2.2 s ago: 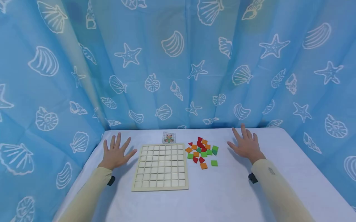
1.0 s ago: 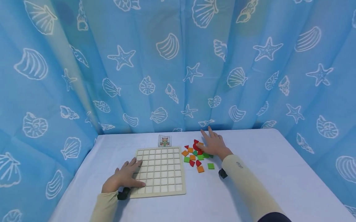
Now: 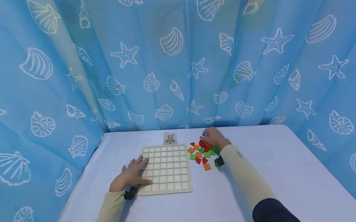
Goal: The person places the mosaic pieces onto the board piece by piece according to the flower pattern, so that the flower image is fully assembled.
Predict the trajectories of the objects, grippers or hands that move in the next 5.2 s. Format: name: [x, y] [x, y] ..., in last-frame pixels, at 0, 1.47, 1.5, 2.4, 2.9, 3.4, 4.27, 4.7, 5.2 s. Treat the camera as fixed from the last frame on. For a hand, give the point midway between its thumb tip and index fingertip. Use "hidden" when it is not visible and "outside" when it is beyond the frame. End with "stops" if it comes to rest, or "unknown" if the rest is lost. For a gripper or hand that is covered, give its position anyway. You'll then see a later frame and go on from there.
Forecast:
red quarter-circle mosaic piece: [201, 138] [194, 135] [193, 135] [175, 147] [169, 152] [169, 152] [171, 148] [170, 152] [169, 154]
right hand: [203, 137] [195, 133] [195, 134] [178, 144] [172, 148] [172, 149] [173, 145] [172, 148] [172, 150]

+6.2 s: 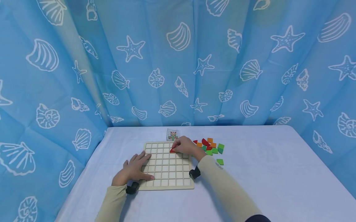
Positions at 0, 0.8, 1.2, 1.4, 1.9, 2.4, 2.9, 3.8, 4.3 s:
red triangle mosaic piece: [195, 141] [194, 141] [194, 141] [194, 141] [196, 141] [195, 139] [194, 136] [176, 138] [168, 145]
right hand: [175, 148] [190, 138] [195, 139] [195, 140] [195, 140] [195, 141] [194, 138] [177, 138] [171, 145]

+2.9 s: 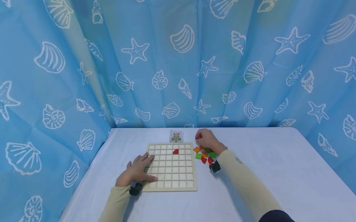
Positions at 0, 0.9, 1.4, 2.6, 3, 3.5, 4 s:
red triangle mosaic piece: [197, 138] [179, 140] [171, 146] [168, 150] stops
right hand: [197, 139] [180, 139] [174, 147] [171, 150] [172, 149] [175, 143] [196, 138]

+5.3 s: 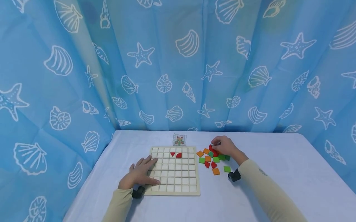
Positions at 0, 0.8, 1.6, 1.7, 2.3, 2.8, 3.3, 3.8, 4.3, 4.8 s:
red quarter-circle mosaic piece: [211, 147] [210, 147] [210, 145] [210, 145] [209, 145] [208, 144] [206, 141] [198, 141] [191, 146] [189, 145]
right hand: [213, 146] [210, 144] [210, 144] [210, 144] [210, 143] [208, 143] [206, 140] [199, 140] [192, 143] [189, 140]

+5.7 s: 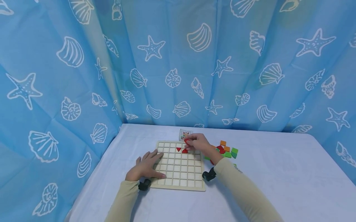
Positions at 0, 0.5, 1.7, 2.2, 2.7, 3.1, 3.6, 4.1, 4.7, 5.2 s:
red quarter-circle mosaic piece: [187, 141] [183, 143] [180, 144] [178, 146] [176, 145] [174, 146] [173, 144] [172, 147] [171, 149] [172, 150]
right hand: [188, 139] [185, 142] [183, 141] [180, 143] [179, 142] [176, 143] [174, 143] [174, 146] [174, 149] [175, 144]

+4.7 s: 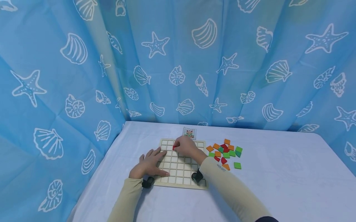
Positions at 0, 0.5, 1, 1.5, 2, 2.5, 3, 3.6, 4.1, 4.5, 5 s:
right hand: [177, 147] [178, 143] [208, 137] [229, 140] [231, 145] [223, 163] stops

